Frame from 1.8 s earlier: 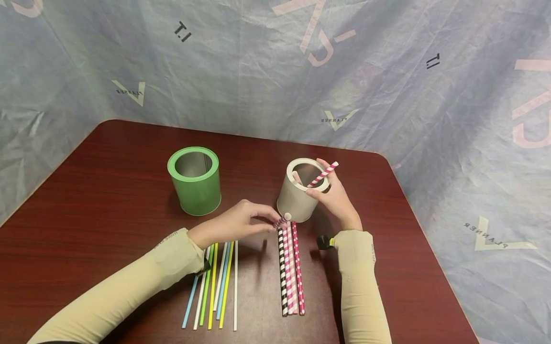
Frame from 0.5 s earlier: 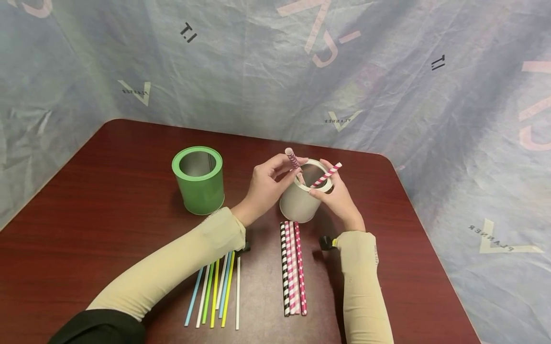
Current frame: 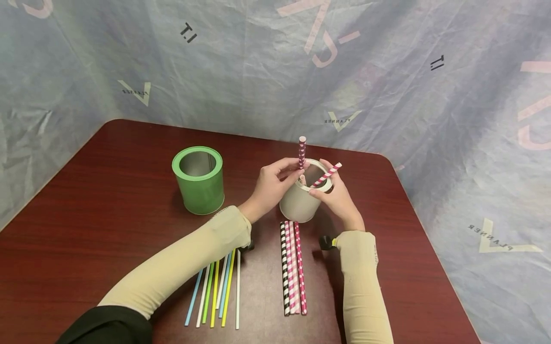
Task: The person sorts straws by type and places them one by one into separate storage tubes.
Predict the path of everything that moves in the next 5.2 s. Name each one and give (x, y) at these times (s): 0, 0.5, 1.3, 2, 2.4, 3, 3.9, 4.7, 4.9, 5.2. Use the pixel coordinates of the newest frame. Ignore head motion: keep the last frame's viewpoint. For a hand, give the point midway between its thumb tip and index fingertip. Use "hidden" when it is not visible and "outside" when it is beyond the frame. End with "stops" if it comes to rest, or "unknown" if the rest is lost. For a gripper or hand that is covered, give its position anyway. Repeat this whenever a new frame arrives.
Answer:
dark pink patterned paper straw: (302, 155) (296, 167) (301, 176) stops
left hand: (306, 167) (304, 169) (293, 174) (297, 215) (296, 226) (292, 242) (282, 253) (280, 258) (278, 261) (276, 262)

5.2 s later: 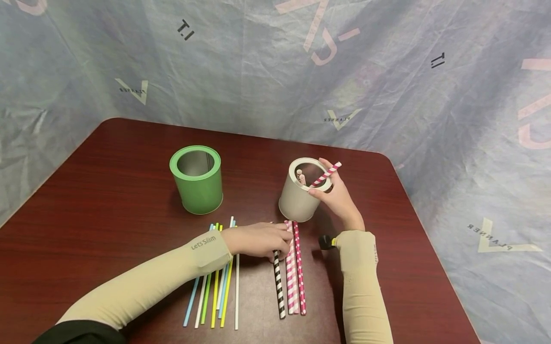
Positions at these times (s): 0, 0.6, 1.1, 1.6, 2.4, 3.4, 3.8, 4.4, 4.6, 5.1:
black and white striped paper straw: (277, 270) (289, 263) (293, 251) (291, 236) (277, 199) (282, 161) (294, 152) (301, 155) (297, 168) (299, 176)
left hand: (275, 262) (283, 254) (288, 251) (287, 239) (281, 210) (292, 166) (302, 156) (308, 161) stops

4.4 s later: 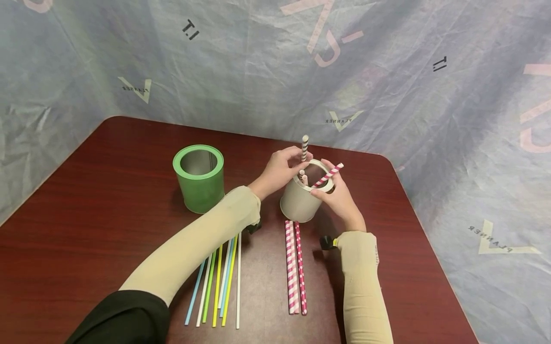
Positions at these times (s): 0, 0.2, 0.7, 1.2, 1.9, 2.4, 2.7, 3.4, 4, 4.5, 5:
black and white striped paper straw: (304, 156) (300, 168) (301, 176) stops
left hand: (311, 161) (312, 161) (310, 158) (312, 179) (309, 205) (306, 226) (302, 233) (295, 240) (287, 246) (290, 245) (286, 255)

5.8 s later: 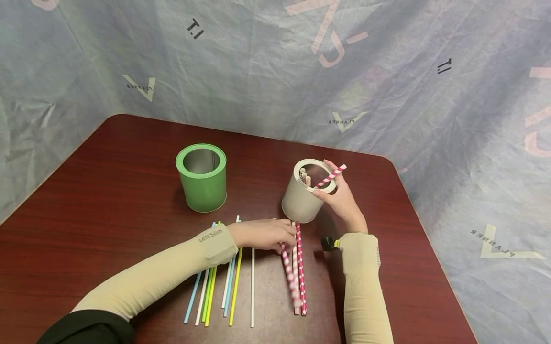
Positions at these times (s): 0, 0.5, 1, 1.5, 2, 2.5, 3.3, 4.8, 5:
bright pink striped paper straw: (288, 268) (293, 269) (298, 262) (307, 241) (309, 223) (299, 202) (274, 157) (301, 172) (303, 172)
left hand: (283, 254) (284, 254) (287, 248) (294, 238) (297, 229) (296, 211) (288, 161) (308, 166) (307, 165)

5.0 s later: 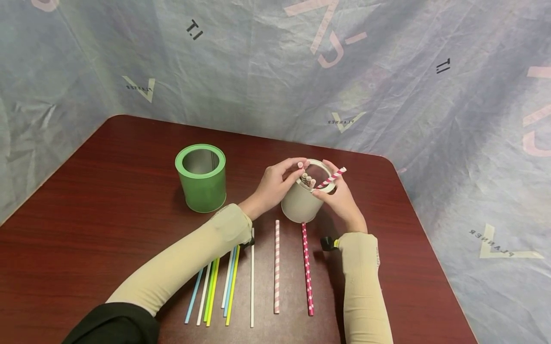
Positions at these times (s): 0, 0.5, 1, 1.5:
left hand: (306, 166) (299, 165) (302, 196) (301, 218)

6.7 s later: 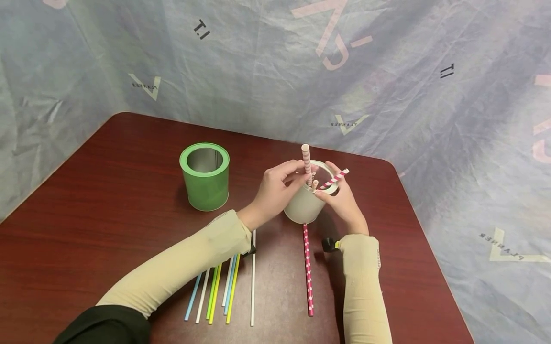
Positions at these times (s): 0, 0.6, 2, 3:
left hand: (313, 172) (314, 171) (316, 178) (308, 243)

